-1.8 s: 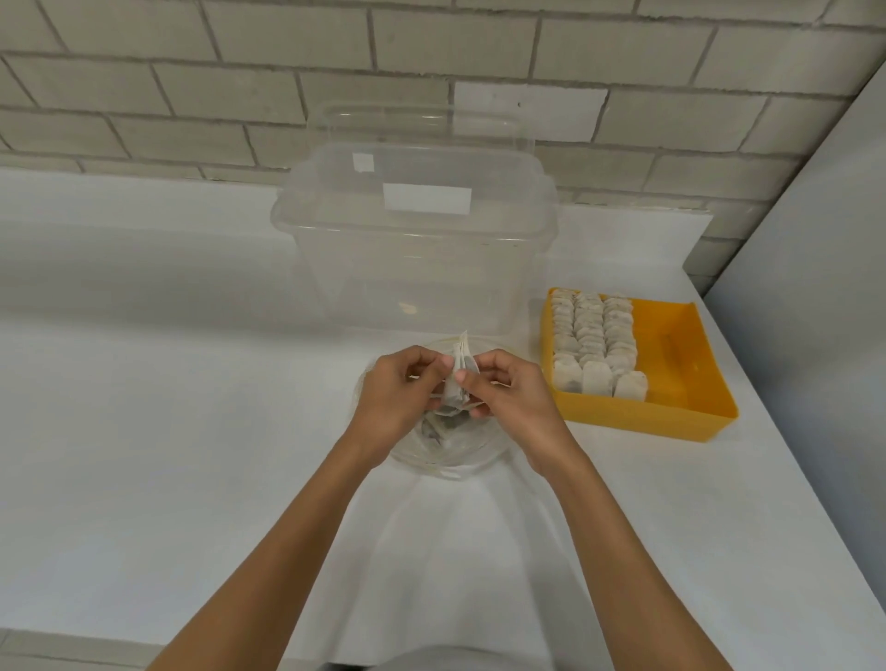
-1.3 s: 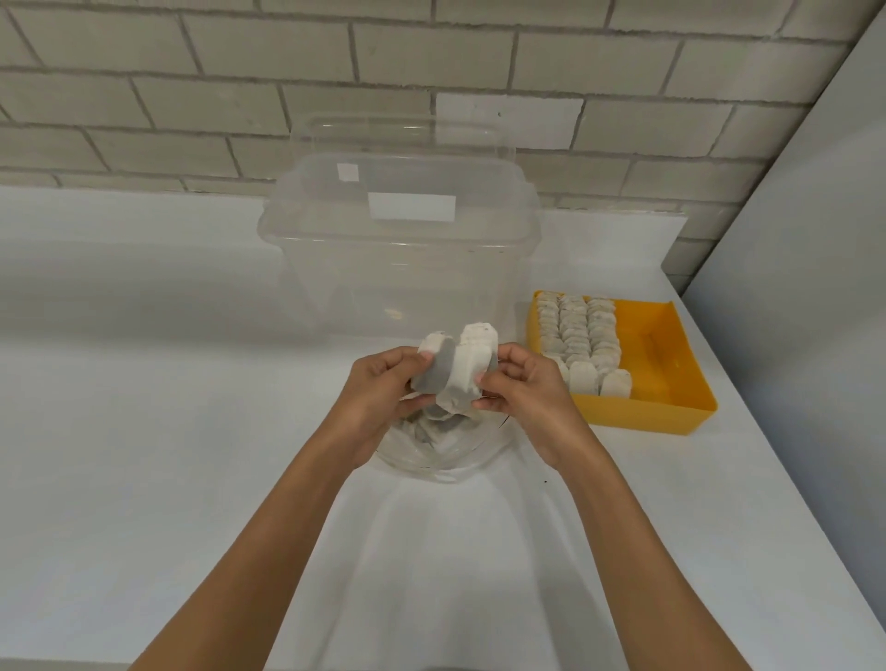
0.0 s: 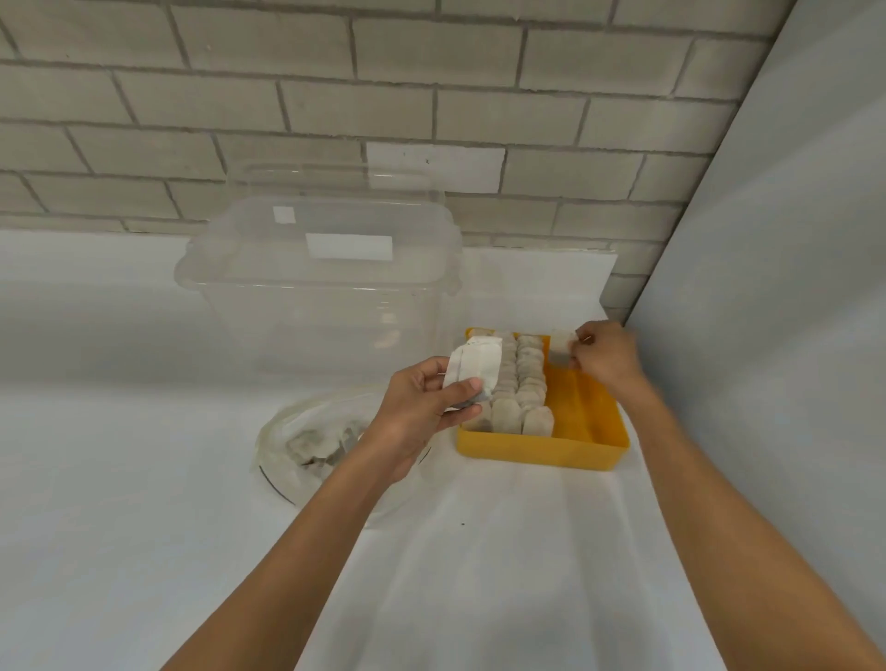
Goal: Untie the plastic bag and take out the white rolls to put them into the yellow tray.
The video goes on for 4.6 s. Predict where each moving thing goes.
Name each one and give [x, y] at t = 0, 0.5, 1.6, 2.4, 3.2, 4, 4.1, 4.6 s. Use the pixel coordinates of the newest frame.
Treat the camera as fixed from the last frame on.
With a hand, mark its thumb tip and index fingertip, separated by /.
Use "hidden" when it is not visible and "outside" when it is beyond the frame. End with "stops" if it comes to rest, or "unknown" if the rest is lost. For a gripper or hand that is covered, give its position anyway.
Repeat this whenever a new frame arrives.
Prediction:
bunch of white rolls: [473, 368] [476, 384] [527, 369] [540, 345] [530, 343] [533, 349] [546, 351] [575, 354]
white roll: hidden hidden hidden [577, 323] [568, 361] [556, 356] [557, 353] hidden
left hand: [480, 382]/[478, 371] [483, 399]/[480, 387] [536, 377]/[530, 371] [540, 333]/[545, 338] [529, 330]/[534, 332] [520, 334]/[534, 323] [533, 333]/[537, 330] [571, 342]/[573, 336]
right hand: [579, 346]/[572, 342] [565, 354]/[561, 356] [578, 333]/[565, 335] [591, 309]/[585, 306] [574, 349]/[561, 349] [559, 334]/[555, 338] [561, 334]/[561, 335] [586, 322]/[579, 316]

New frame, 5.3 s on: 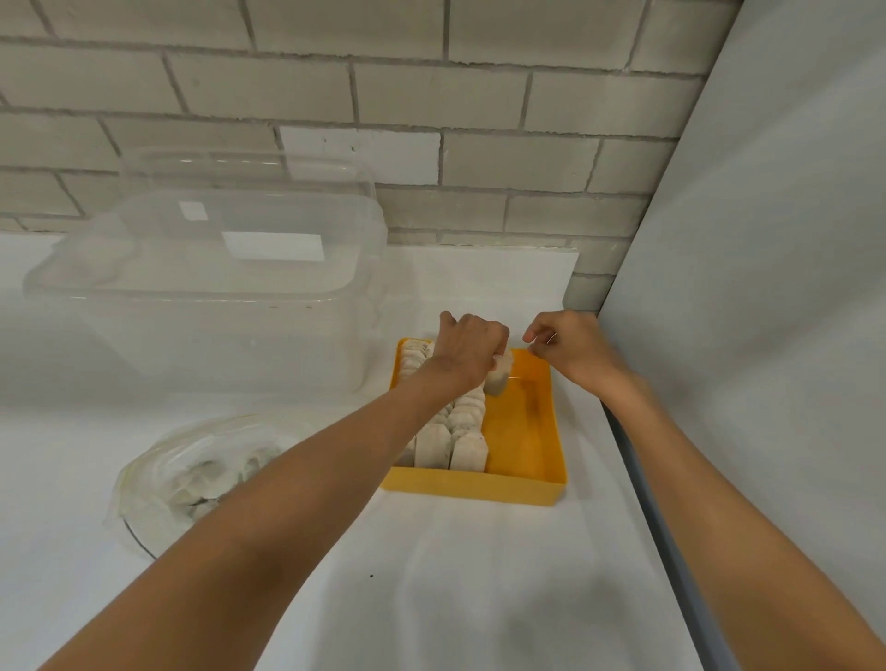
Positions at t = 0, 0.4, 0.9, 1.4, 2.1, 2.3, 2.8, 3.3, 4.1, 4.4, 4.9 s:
white roll: hidden hidden hidden hidden [240, 478] [239, 477] [186, 467] [164, 483] [196, 497] [198, 494] [180, 493]
white roll: hidden hidden hidden hidden hidden hidden hidden hidden hidden [261, 500] [231, 483]
left hand: [491, 348]/[496, 342] [491, 348]/[493, 318] [449, 374]/[457, 348] [208, 474]/[227, 468] [203, 480]/[223, 455] [219, 476]/[221, 464] [213, 478]/[218, 445] [168, 457]/[178, 462] [174, 486]/[192, 483] [174, 482]/[190, 483] [160, 458]/[167, 455]
right hand: [536, 341]/[527, 339] [532, 337]/[525, 334] [472, 328]/[460, 327] [240, 465]/[222, 467] [244, 459]/[240, 460] [240, 453]/[236, 455] [184, 453]/[185, 460] [258, 500]/[246, 494] [281, 475]/[292, 477] [248, 527]/[266, 482] [255, 475]/[253, 482]

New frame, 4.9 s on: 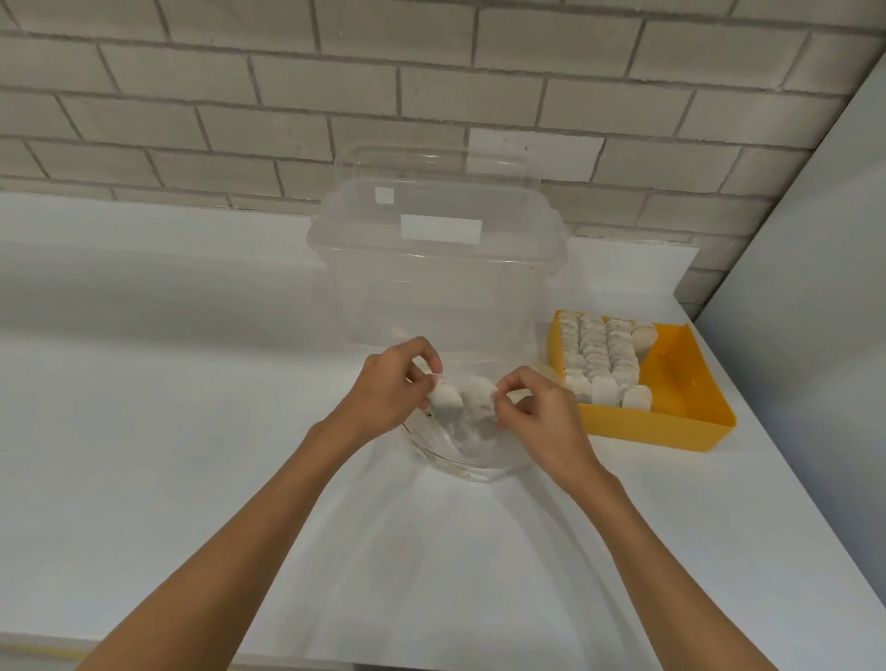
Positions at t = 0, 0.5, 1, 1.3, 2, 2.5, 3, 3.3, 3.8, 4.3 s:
white roll: [446, 403] [511, 354] [611, 325] [660, 318] [647, 318] [650, 331] [658, 353] [650, 354] [652, 350] hidden
white roll: [479, 400] [529, 342] [627, 305] [680, 304] [652, 350] [647, 348] hidden hidden hidden hidden
left hand: [428, 375]/[438, 372] [509, 333]/[511, 348] [609, 313]/[596, 309] [660, 304]/[650, 299] [642, 297]/[647, 296] [639, 313]/[646, 310] [654, 338]/[658, 337] [639, 336]/[647, 339] [641, 331]/[645, 326] [621, 341]/[635, 339]
right hand: [496, 395]/[499, 399] [534, 378]/[532, 375] [646, 278]/[641, 273] [693, 284]/[684, 275] [667, 329]/[655, 333] [663, 324]/[658, 324] [694, 319]/[685, 315] [689, 327]/[678, 324] [692, 325]/[681, 322] [651, 314]/[632, 310]

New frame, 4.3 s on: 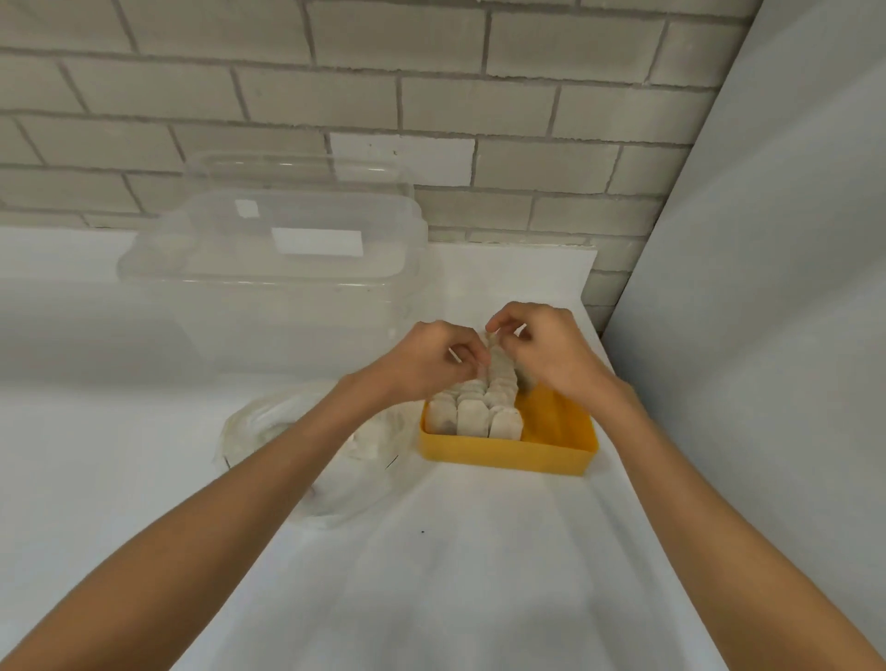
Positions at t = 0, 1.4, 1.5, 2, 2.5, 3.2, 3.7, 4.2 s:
white roll: hidden [298, 417] [289, 411] [289, 417] [297, 396] [445, 343] [468, 355] [482, 367]
white roll: hidden hidden hidden [338, 441] [342, 414] [515, 341] [529, 380] [525, 373]
left hand: [470, 366]/[486, 363] [296, 399]/[298, 388] [290, 393]/[290, 391] [290, 399]/[292, 399] [297, 374]/[300, 374] [449, 322]/[451, 322] [471, 332]/[471, 335] [487, 347]/[487, 348]
right hand: [505, 334]/[486, 330] [327, 392]/[318, 390] [349, 406]/[328, 407] [341, 432]/[355, 426] [360, 387]/[348, 392] [539, 319]/[522, 316] [546, 360]/[531, 360] [545, 356]/[534, 352]

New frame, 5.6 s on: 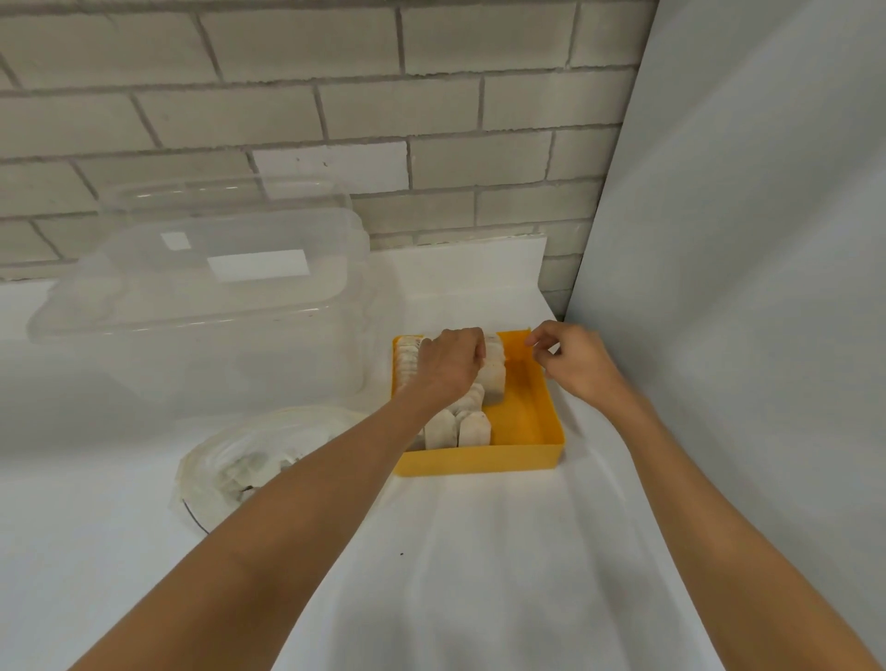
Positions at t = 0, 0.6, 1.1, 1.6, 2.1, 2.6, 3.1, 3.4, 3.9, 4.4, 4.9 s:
white roll: hidden hidden hidden [232, 482] [207, 463] [183, 464] [181, 475] [169, 475] [243, 431] [407, 371] [420, 361]
white roll: hidden hidden hidden hidden hidden hidden [274, 465] [250, 471] [337, 409] [476, 347] [490, 363]
left hand: [471, 351]/[481, 353] [417, 371]/[427, 361] [236, 460]/[250, 456] [221, 493]/[235, 468] [222, 444]/[227, 435] [201, 438]/[200, 440] [198, 449]/[197, 452] [186, 448]/[187, 449] [259, 402]/[260, 405] [414, 350]/[416, 349] [424, 340]/[425, 340]
right hand: [541, 350]/[527, 346] [476, 341]/[459, 337] [280, 454]/[263, 457] [263, 463]/[262, 463] [227, 446]/[230, 442] [286, 454]/[265, 458] [277, 478]/[282, 467] [263, 457]/[261, 464] [330, 387]/[343, 383] [475, 365]/[476, 343] [497, 345]/[490, 337]

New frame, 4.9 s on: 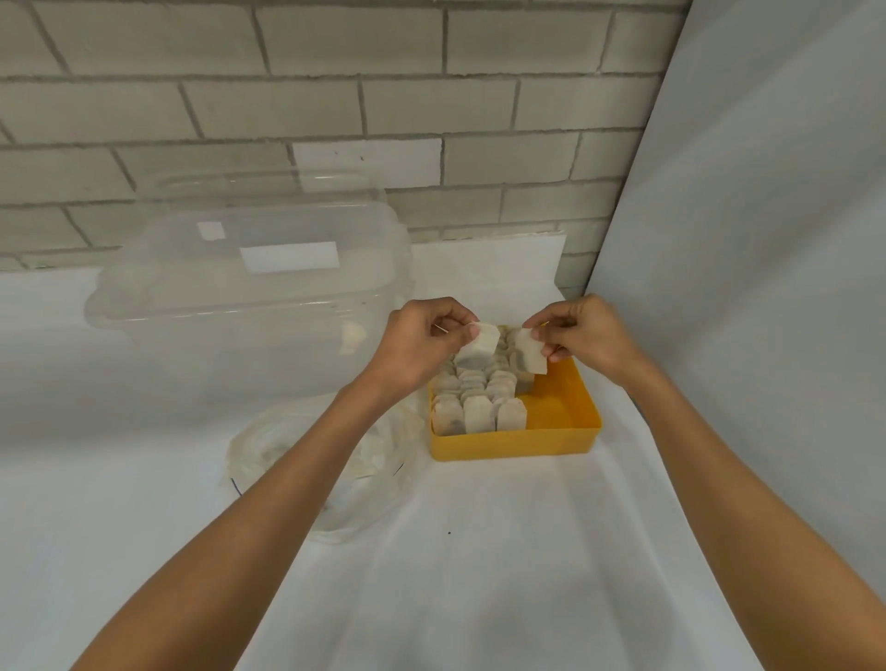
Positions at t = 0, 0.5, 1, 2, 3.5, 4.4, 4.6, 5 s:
white roll: [478, 346] [479, 353] [470, 349] [538, 385] [526, 380] stops
white roll: [529, 351] [541, 374] [523, 375] hidden hidden hidden hidden hidden
white roll: hidden hidden hidden hidden hidden [295, 482] [294, 478] [299, 448]
left hand: [476, 328]/[477, 327] [477, 334]/[478, 334] [469, 331]/[468, 331] [532, 373]/[537, 373] [381, 409]/[389, 402] [248, 488]/[247, 432] [247, 491]/[260, 435] [249, 456]/[255, 431]
right hand: [536, 334]/[528, 327] [549, 353]/[535, 353] [545, 362]/[533, 359] [581, 339]/[565, 337] [407, 409]/[391, 408] [283, 498]/[297, 488] [309, 464]/[308, 463] [306, 426]/[305, 423]

